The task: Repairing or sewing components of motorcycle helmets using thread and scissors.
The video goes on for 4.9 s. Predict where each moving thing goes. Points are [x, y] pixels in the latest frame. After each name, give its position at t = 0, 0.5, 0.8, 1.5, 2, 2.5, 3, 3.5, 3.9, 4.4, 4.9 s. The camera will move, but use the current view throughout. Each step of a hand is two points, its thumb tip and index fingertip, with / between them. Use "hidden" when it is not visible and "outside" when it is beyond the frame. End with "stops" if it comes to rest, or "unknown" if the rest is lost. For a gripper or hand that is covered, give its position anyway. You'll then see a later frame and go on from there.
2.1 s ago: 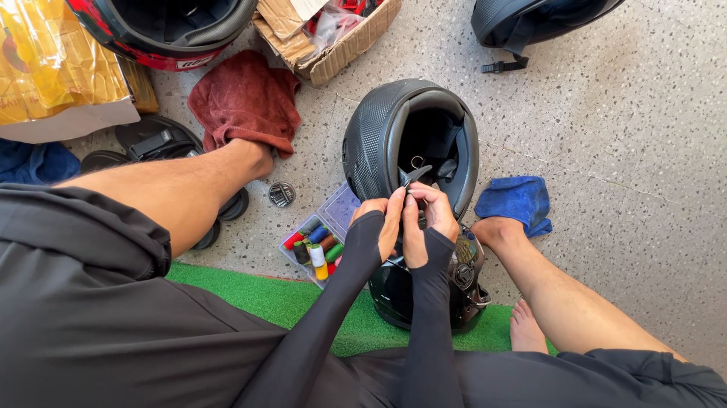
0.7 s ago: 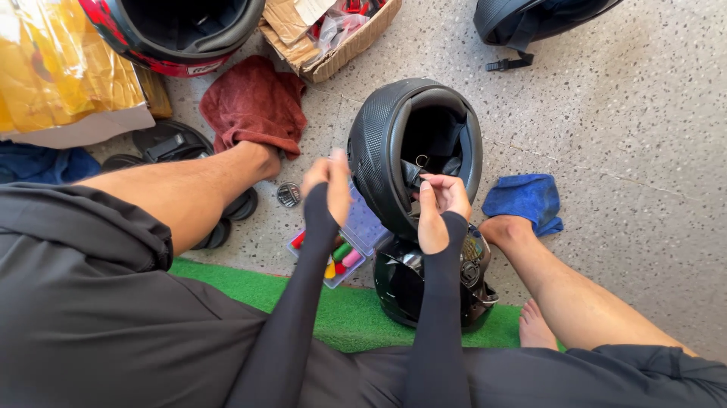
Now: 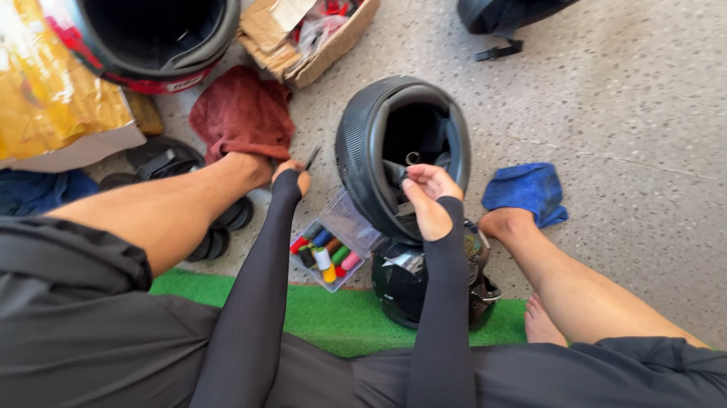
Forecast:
black carbon-pattern helmet: [402, 155] [415, 145] [417, 144] [417, 147] [416, 153] [412, 155] [417, 157] [411, 157] [401, 153] [384, 154] [377, 163]
left hand: [301, 175]/[300, 169] [285, 184]/[287, 181] [309, 187]/[310, 187] [315, 197]/[311, 206] [343, 188]/[362, 198] [375, 161]/[401, 153] [378, 153]/[406, 140] [346, 238]/[350, 222] [373, 211]/[370, 203] [343, 211]/[345, 197] [356, 193]/[347, 185]
right hand: [406, 184]/[411, 170] [418, 167]/[426, 159] [418, 167]/[429, 161] [416, 169]/[426, 163] [411, 179]/[416, 170] [405, 187]/[389, 188] [393, 194]/[388, 189] [402, 176]/[395, 173] [407, 174]/[398, 168] [382, 179]/[371, 175] [378, 177]/[366, 173]

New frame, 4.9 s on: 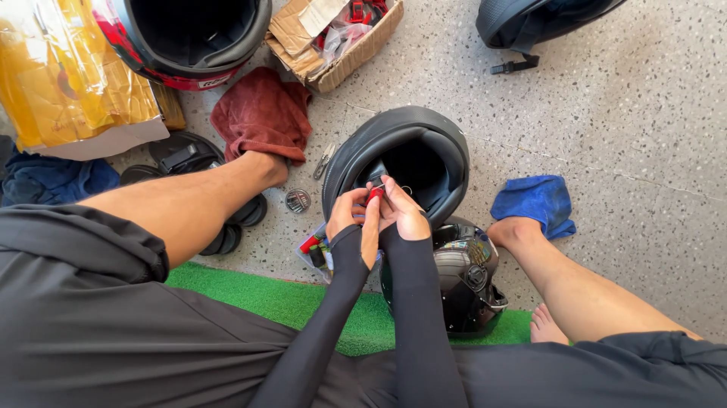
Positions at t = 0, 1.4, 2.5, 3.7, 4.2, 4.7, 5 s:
black carbon-pattern helmet: [396, 170] [369, 181] [372, 180] [381, 179] [383, 178] [384, 180] [374, 179]
left hand: [376, 198]/[366, 190] [366, 194]/[367, 195] [359, 198]/[358, 198] [361, 193]/[358, 189] [365, 192]/[372, 194] [368, 194]/[377, 194] [362, 203]/[370, 202]
right hand: [395, 184]/[384, 179] [375, 186]/[380, 178] [386, 187]/[386, 182] [393, 184]/[390, 179] [388, 187]/[385, 182] [384, 190]/[382, 185] [377, 188]/[376, 180]

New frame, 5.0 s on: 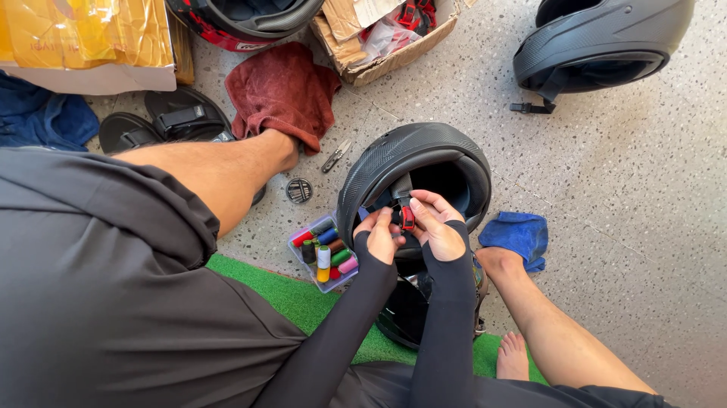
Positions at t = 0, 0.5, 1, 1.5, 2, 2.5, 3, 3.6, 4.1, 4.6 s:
sewing needle with black thread: hidden [357, 246] [342, 221] [344, 219] [361, 219] [399, 207] [403, 204] [401, 198] [410, 192] [415, 190]
left hand: [386, 210]/[392, 210] [339, 250]/[344, 252] [320, 214]/[324, 217] [330, 224]/[334, 221] [353, 224]/[352, 220] [398, 210]/[395, 211] [399, 208]/[394, 212] [402, 203]/[393, 204] [405, 196]/[400, 194] [409, 192]/[405, 190]

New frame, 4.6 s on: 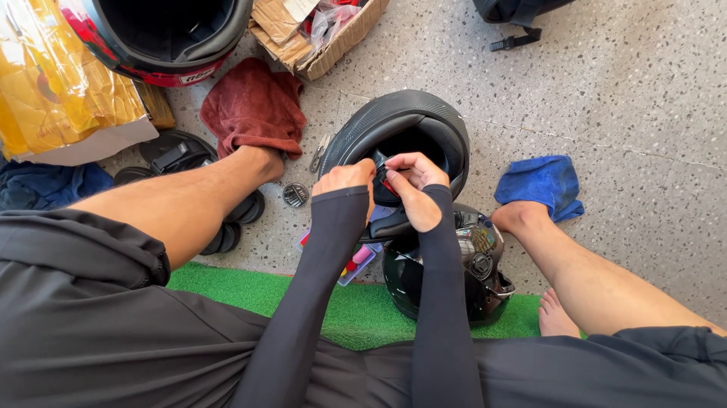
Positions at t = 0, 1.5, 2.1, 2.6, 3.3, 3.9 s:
left hand: [372, 175]/[370, 175] [368, 178]/[360, 180] [372, 195]/[374, 199] [365, 198]/[361, 195] [355, 192]/[352, 187] [368, 193]/[362, 189]

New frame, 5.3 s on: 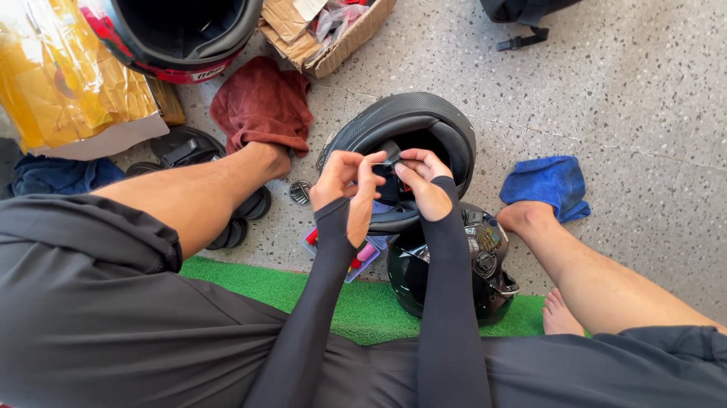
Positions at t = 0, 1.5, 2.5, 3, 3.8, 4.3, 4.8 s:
left hand: [369, 161]/[367, 164] [378, 179]/[377, 171] [378, 177]/[378, 180] [346, 168]/[372, 150] [296, 265]/[326, 281] [346, 207]/[377, 201] [332, 225]/[345, 238]
right hand: [401, 168]/[403, 155] [412, 162]/[410, 149] [411, 166]/[411, 156] [412, 167]/[415, 154] [409, 168]/[419, 162] [397, 178]/[408, 162] [401, 176]/[411, 163]

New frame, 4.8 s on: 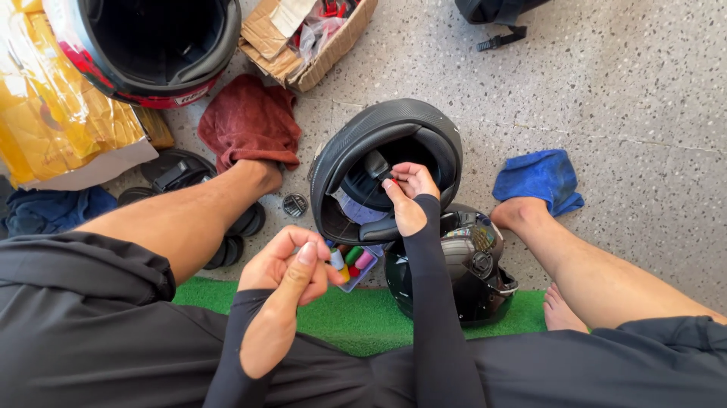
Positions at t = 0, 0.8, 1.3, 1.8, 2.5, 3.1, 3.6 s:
sewing needle with black thread: hidden [347, 175] [350, 238] [371, 219] [371, 189] [368, 189] hidden
left hand: [312, 247]/[326, 258] [344, 185]/[353, 181] [341, 253]/[357, 266] [362, 228]/[362, 238] [368, 192]/[365, 198] [367, 192]/[363, 199] [361, 186]/[360, 186]

